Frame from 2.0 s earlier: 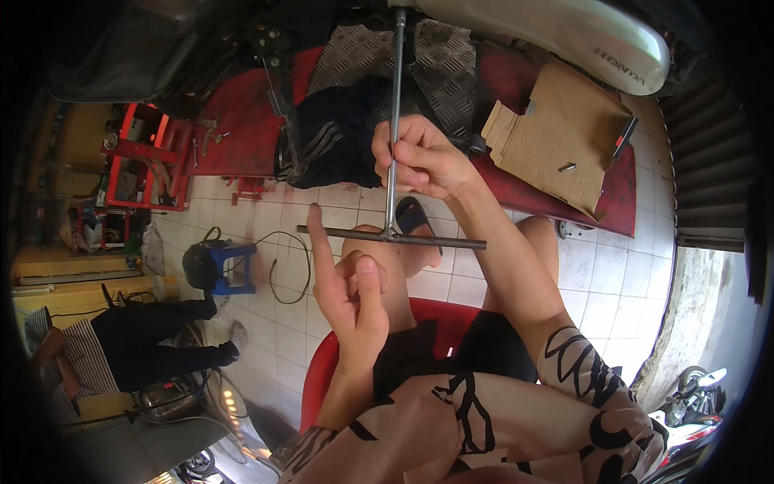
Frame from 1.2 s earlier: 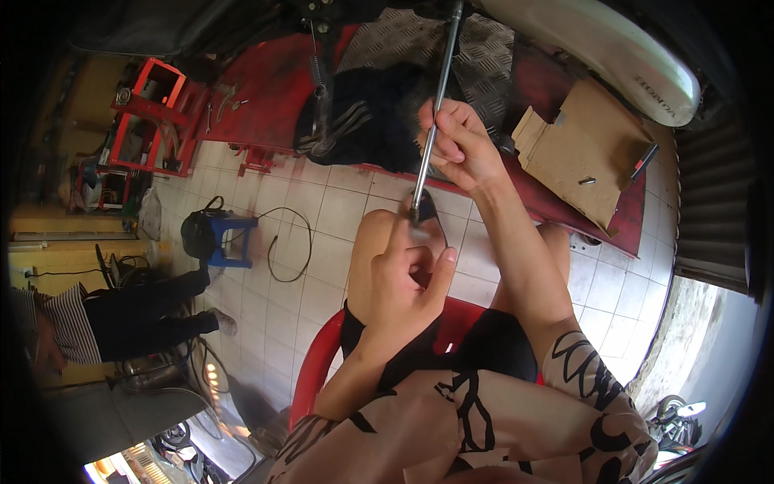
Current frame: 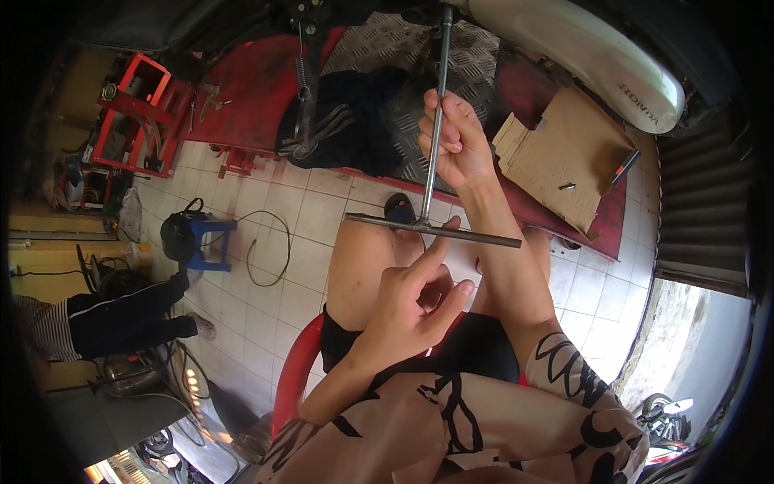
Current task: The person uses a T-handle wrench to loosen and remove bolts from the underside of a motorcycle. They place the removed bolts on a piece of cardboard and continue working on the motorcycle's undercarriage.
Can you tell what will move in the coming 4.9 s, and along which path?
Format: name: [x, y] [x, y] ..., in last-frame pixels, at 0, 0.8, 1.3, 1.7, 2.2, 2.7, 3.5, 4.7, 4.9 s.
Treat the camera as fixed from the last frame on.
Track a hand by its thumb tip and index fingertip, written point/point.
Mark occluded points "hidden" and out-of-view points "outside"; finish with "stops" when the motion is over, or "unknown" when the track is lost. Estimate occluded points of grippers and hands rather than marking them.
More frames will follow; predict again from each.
metal T-handle socket wrench: [434, 148] [433, 209] [434, 228] [412, 207] [496, 165] [525, 169] [563, 182] [525, 175] [539, 178]
small silver bolt: hidden hidden hidden [551, 146] [581, 187] stops
left hand: [463, 282]/[448, 219] [423, 67]/[436, 63] [411, 5]/[418, 3] [537, 137]/[534, 134] [370, 184]/[375, 168] [459, 221]/[500, 218] [575, 269]/[523, 263] [494, 290]/[495, 241] [501, 287]/[495, 224]
right hand: [451, 97]/[431, 105] [423, 209]/[436, 221] [421, 232]/[436, 237] [413, 223]/[427, 222] [489, 145]/[507, 172] [526, 134]/[535, 163] [566, 126]/[554, 155] [544, 155]/[525, 170] [549, 148]/[531, 161]

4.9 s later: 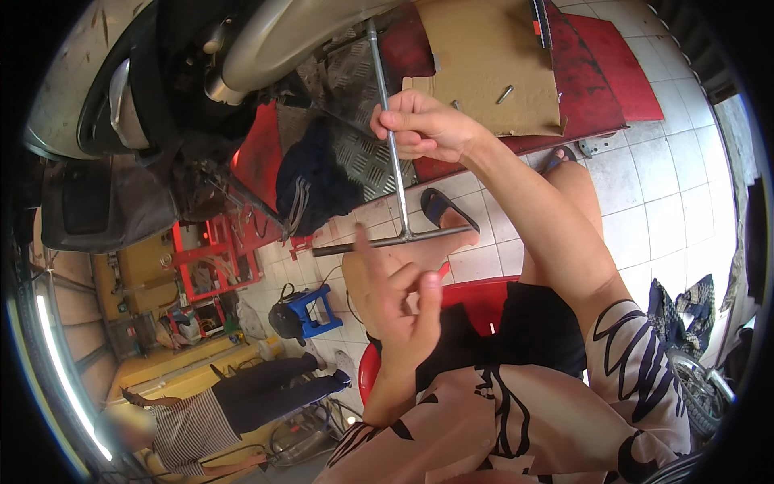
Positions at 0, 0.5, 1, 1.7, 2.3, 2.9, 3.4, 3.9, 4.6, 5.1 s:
left hand: [428, 269]/[380, 223] [423, 267]/[388, 224] [412, 245]/[409, 220] [417, 253]/[363, 223] [464, 277]/[438, 230] [431, 280]/[377, 230] [445, 243]/[453, 224] [473, 277]/[431, 227] [460, 285]/[420, 227] [448, 290]/[423, 243]
right hand: [380, 116]/[383, 139] [382, 103]/[382, 127] [372, 156]/[376, 173] [374, 126]/[373, 146] [378, 113]/[375, 133] [380, 101]/[374, 119] [378, 141]/[385, 162] [374, 133]/[378, 154] [380, 115]/[383, 136] [379, 104]/[378, 125]

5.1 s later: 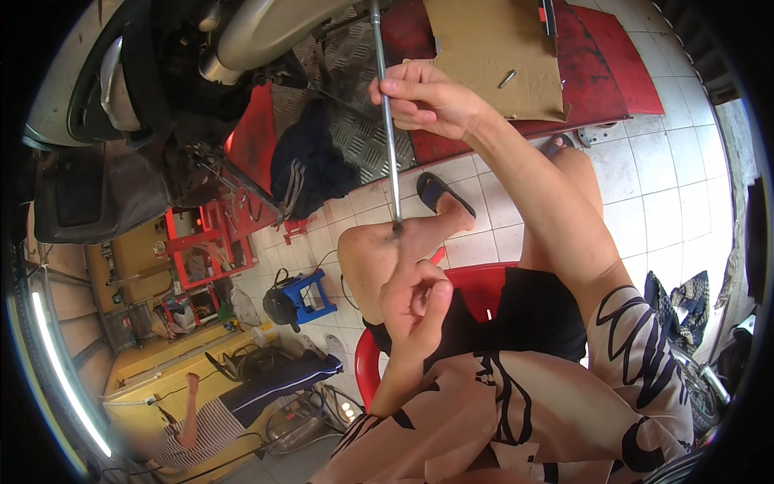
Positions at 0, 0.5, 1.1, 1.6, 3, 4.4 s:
metal T-handle socket wrench: [389, 140] [399, 138] [403, 180] [405, 171] [509, 88] [524, 83]
left hand: [448, 275]/[423, 226] [443, 263]/[418, 220] [351, 29]/[367, 17] [401, 20]/[402, 16] [526, 211]/[533, 192] [545, 142]/[567, 164]
right hand: [380, 84]/[378, 105] [382, 75]/[384, 99] [376, 177]/[393, 185] [381, 166]/[394, 174] [490, 20]/[504, 52] [491, 7]/[504, 37]

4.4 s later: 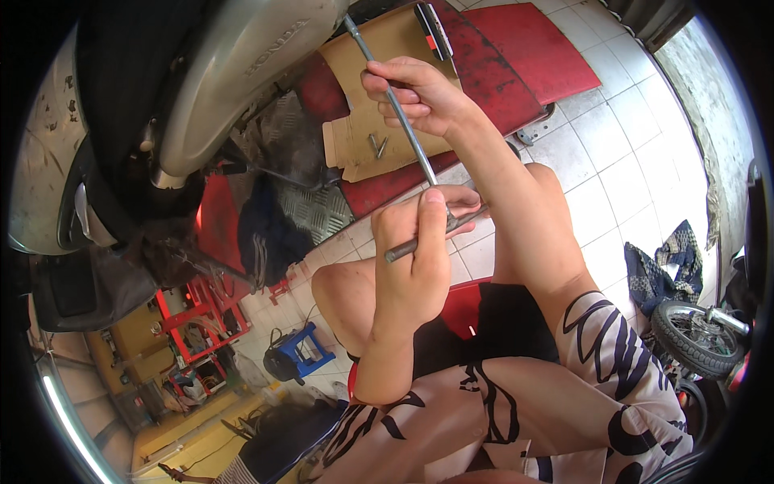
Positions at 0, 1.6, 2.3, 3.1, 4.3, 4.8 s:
metal T-handle socket wrench: [409, 133] [395, 146] [408, 152] [406, 148] [399, 149] [423, 140]
left hand: [429, 191]/[470, 196] [421, 259]/[363, 235] [471, 231]/[489, 248] [523, 250]/[478, 183] [479, 262]/[434, 216] [430, 251]/[399, 221]
right hand: [371, 61]/[388, 89] [372, 96]/[384, 122] [402, 124]/[397, 148] [387, 102]/[393, 128] [374, 82]/[374, 106] [388, 68]/[380, 92]

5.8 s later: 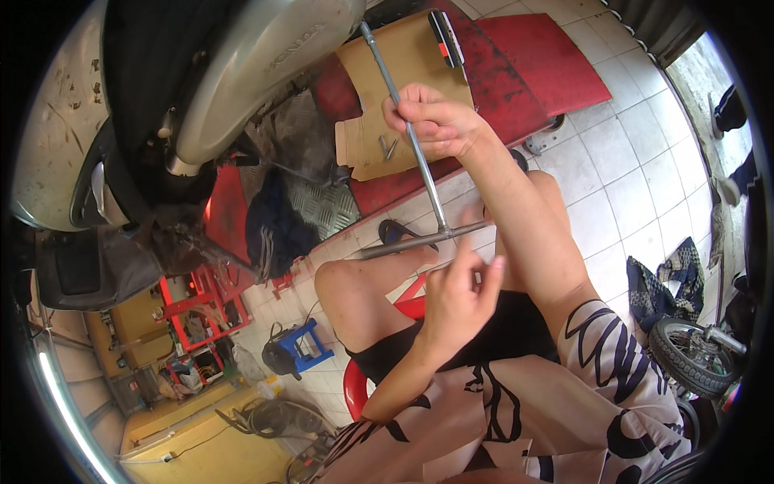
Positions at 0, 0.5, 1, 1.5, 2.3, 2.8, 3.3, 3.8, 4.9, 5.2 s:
metal T-handle socket wrench: [417, 150] [410, 152] [483, 114] [523, 88] [520, 89] [521, 89] [515, 91] [519, 90] [453, 65] [425, 69]
small silver bolt: hidden hidden hidden [358, 26] hidden hidden [351, 31] [398, 88] [395, 121] [395, 121]
left hand: [486, 258]/[458, 210] [511, 271]/[467, 204] [424, 221]/[430, 208] [357, 31]/[363, 33] [378, 40]/[378, 30] [386, 45]/[376, 35] [359, 38]/[362, 39] [386, 94]/[394, 99] [548, 196]/[541, 185] [519, 222]/[506, 207]
right hand: [400, 101]/[403, 128] [394, 92]/[395, 120] [428, 60]/[414, 72] [478, 46]/[453, 41] [474, 45]/[452, 41] [472, 44]/[451, 41] [464, 47]/[440, 44] [467, 43]/[448, 42] outside/[362, 3] outside

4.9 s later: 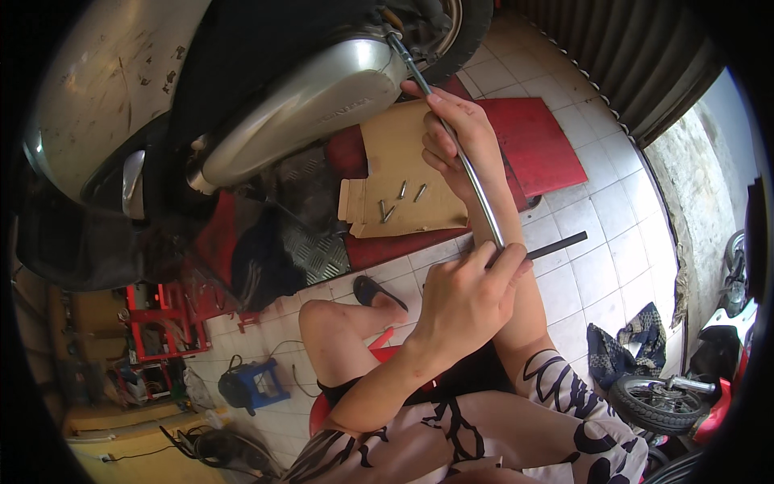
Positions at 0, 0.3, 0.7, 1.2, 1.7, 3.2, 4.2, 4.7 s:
metal T-handle socket wrench: [466, 161] [449, 165] [474, 158] [468, 162] [450, 175] [441, 178] [452, 182] [431, 185]
left hand: [519, 266]/[515, 258] [498, 283]/[490, 272] [549, 252]/[520, 262] [529, 259]/[514, 237] [441, 272]/[433, 268] [508, 327]/[492, 266] [451, 285]/[442, 265] [478, 304]/[446, 262]
right hand: [434, 97]/[405, 90] [434, 88]/[394, 79] [445, 78]/[398, 74] [486, 149]/[470, 170] [468, 154]/[451, 179] [434, 116]/[423, 133] [445, 135]/[439, 157] [441, 147]/[436, 176]

